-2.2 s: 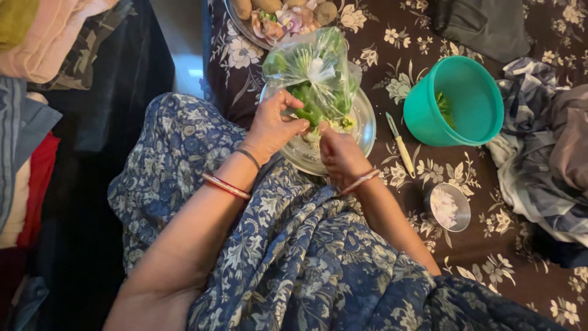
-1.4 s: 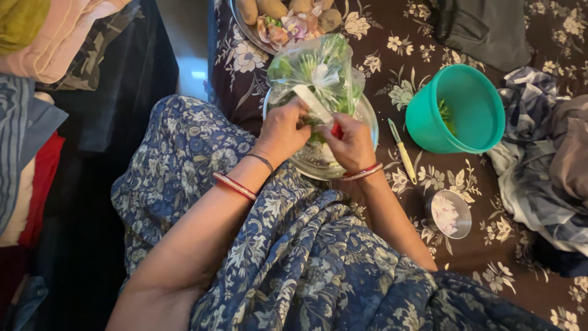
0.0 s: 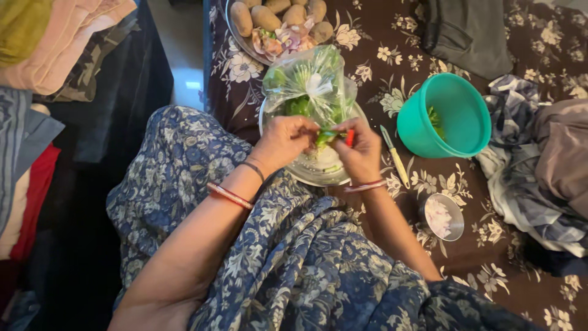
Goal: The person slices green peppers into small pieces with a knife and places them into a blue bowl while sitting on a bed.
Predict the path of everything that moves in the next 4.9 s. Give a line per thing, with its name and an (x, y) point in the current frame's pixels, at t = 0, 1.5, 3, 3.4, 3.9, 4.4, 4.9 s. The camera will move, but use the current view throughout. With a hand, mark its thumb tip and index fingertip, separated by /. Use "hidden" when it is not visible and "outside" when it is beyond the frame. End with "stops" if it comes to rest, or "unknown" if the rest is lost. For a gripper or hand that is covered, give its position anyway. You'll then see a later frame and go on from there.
red-handled knife: (336, 134) (363, 126) hidden (367, 120) (362, 137) (359, 128) (357, 126)
green pepper being sliced: (323, 137) (336, 124) (325, 129) (322, 121) (297, 114) (305, 142) (312, 141)
left hand: (312, 136)/(320, 129) (316, 128)/(327, 111) (319, 142)/(313, 121) (319, 138)/(318, 106) (307, 126)/(293, 99) (319, 140)/(321, 133) (324, 134)/(321, 134)
right hand: (332, 139)/(336, 130) (363, 146)/(359, 153) (326, 146)/(320, 167) (348, 132)/(359, 145) (348, 136)/(348, 127) (338, 137)/(338, 134) (338, 142)/(344, 136)

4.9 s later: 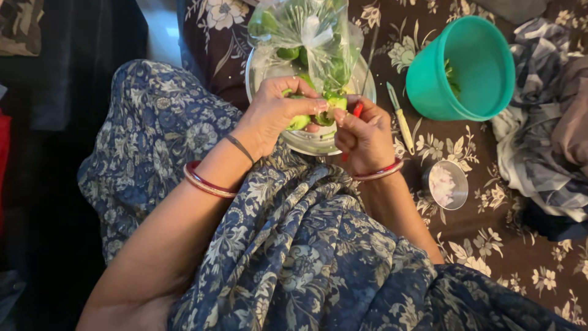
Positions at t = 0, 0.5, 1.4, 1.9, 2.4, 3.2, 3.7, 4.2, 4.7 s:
red-handled knife: (361, 94) (359, 96) (322, 89) (322, 87) (316, 77) (349, 89) (350, 73) (331, 81) (342, 102)
green pepper being sliced: (308, 112) (311, 111) (297, 110) (296, 114) (293, 116) (299, 100) (299, 101) (301, 98) (298, 101)
left hand: (322, 104)/(318, 104) (316, 101)/(314, 101) (314, 108)/(309, 104) (315, 102)/(308, 101) (314, 103)/(305, 99) (298, 86)/(310, 78) (298, 95)/(308, 81) (309, 113)/(312, 90) (299, 102)/(303, 89)
right hand: (338, 113)/(345, 105) (343, 110)/(344, 106) (319, 117)/(330, 102) (311, 115)/(322, 98) (314, 105)/(317, 96) (334, 96)/(331, 93) (340, 95)/(347, 92) (320, 107)/(334, 106) (321, 113)/(321, 98)

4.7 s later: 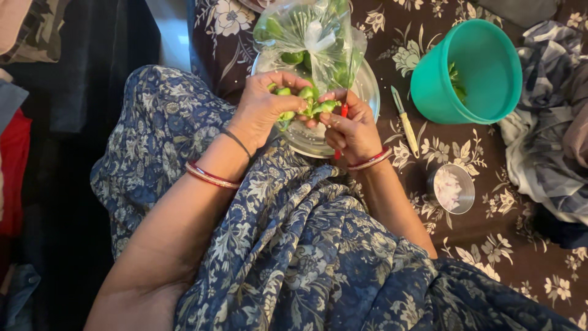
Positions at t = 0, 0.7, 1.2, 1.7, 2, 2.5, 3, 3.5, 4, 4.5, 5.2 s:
red-handled knife: (345, 103) (348, 96) (338, 108) (512, 43) (311, 96) (353, 89) (324, 101) (318, 95) (316, 92) (313, 89) (333, 87)
green pepper being sliced: (301, 103) (298, 100) (296, 97) (288, 107) (292, 116) (306, 97) (314, 118) (315, 111) (311, 106) (310, 111) (309, 106)
left hand: (303, 104)/(306, 91) (302, 100)/(305, 86) (310, 111)/(309, 84) (285, 91)/(308, 72) (290, 100)/(312, 73) (295, 95)/(307, 81) (309, 108)/(316, 106) (306, 114)/(315, 103) (305, 114)/(313, 91) (303, 122)/(317, 110) (307, 118)/(316, 96)
right hand: (324, 115)/(324, 99) (327, 102)/(330, 88) (328, 112)/(329, 100) (461, 69)/(478, 66) (297, 121)/(300, 104) (354, 87)/(337, 95) (312, 142)/(342, 114) (316, 129)/(332, 123) (311, 123)/(310, 118) (313, 123)/(329, 115) (326, 98)/(314, 125)

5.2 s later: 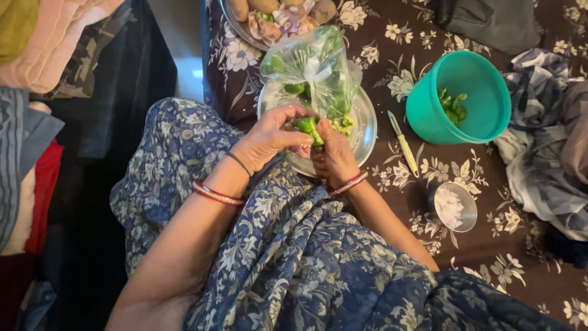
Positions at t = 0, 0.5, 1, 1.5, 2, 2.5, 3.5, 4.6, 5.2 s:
red-handled knife: (330, 111) (343, 109) (343, 115) (323, 119) (323, 118) (349, 102) (321, 121) (310, 132) (314, 122)
green pepper being sliced: (309, 129) (303, 120) (308, 122) (303, 125) (304, 121) (297, 114) (305, 138) (304, 152) (309, 141)
left hand: (307, 140)/(315, 119) (304, 133)/(296, 106) (306, 135)/(309, 103) (306, 134)/(306, 114) (304, 132)/(297, 120) (289, 115)/(293, 101) (300, 133)/(310, 126) (301, 142)/(310, 137) (304, 131)/(308, 127)
right hand: (324, 121)/(315, 146) (343, 123)/(339, 128) (327, 137)/(342, 131) (315, 134)/(331, 133) (318, 130)/(325, 129) (346, 131)/(345, 124) (320, 151)/(335, 137) (303, 175)/(330, 145) (303, 157)/(321, 139)

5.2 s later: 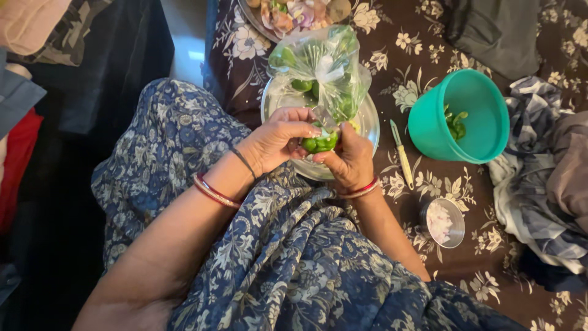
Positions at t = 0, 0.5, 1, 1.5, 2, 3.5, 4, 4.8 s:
red-handled knife: (327, 121) (341, 118) (354, 114) (365, 115) (376, 117) (368, 132) (390, 121) (486, 124)
green pepper being sliced: (320, 140) (324, 131) (321, 115) (324, 117) (322, 109) (325, 142) (311, 152) (297, 126)
left hand: (317, 130)/(320, 126) (318, 127)/(318, 119) (318, 116)/(316, 100) (316, 121)/(319, 103) (313, 118)/(313, 93) (336, 129)/(333, 135) (342, 137)/(343, 136) (300, 106)/(307, 104)
right hand: (312, 155)/(331, 139) (316, 143)/(328, 130) (345, 122)/(349, 124) (353, 120)/(349, 117) (356, 130)/(350, 117) (358, 132)/(350, 125) (364, 132)/(362, 128) (469, 107)/(465, 114)

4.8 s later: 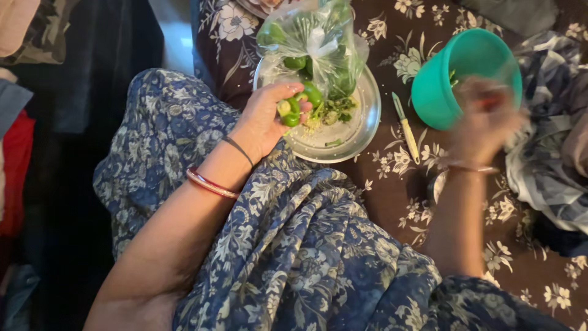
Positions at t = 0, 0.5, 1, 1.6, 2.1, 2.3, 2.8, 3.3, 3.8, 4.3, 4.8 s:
red-handled knife: (494, 92) (348, 98) (323, 94) (343, 93) (372, 97) (360, 96) (352, 101) (347, 97) (349, 103) (348, 100) (454, 72)
green pepper being sliced: (290, 110) (320, 94) (312, 112) (315, 115) (331, 107) (331, 108) (328, 112) (322, 110) (323, 114) (319, 115) (432, 73)
left hand: (292, 88)/(300, 86) (323, 105)/(312, 97) (312, 111)/(307, 108) (317, 127)/(310, 107) (319, 122)/(318, 94) (324, 115)/(322, 109) (309, 115)/(307, 109) (322, 119)/(316, 111) (311, 113)/(322, 105) (309, 115)/(311, 106) (306, 107)/(308, 90)
right hand: (474, 74)/(471, 83) (318, 115)/(334, 106) (315, 121)/(316, 109) (328, 114)/(327, 116) (341, 106)/(345, 97) (331, 107)/(336, 100) (334, 117)/(339, 109) (325, 117)/(329, 112) (333, 116)/(333, 114) (325, 114)/(332, 110) (431, 80)/(429, 76)

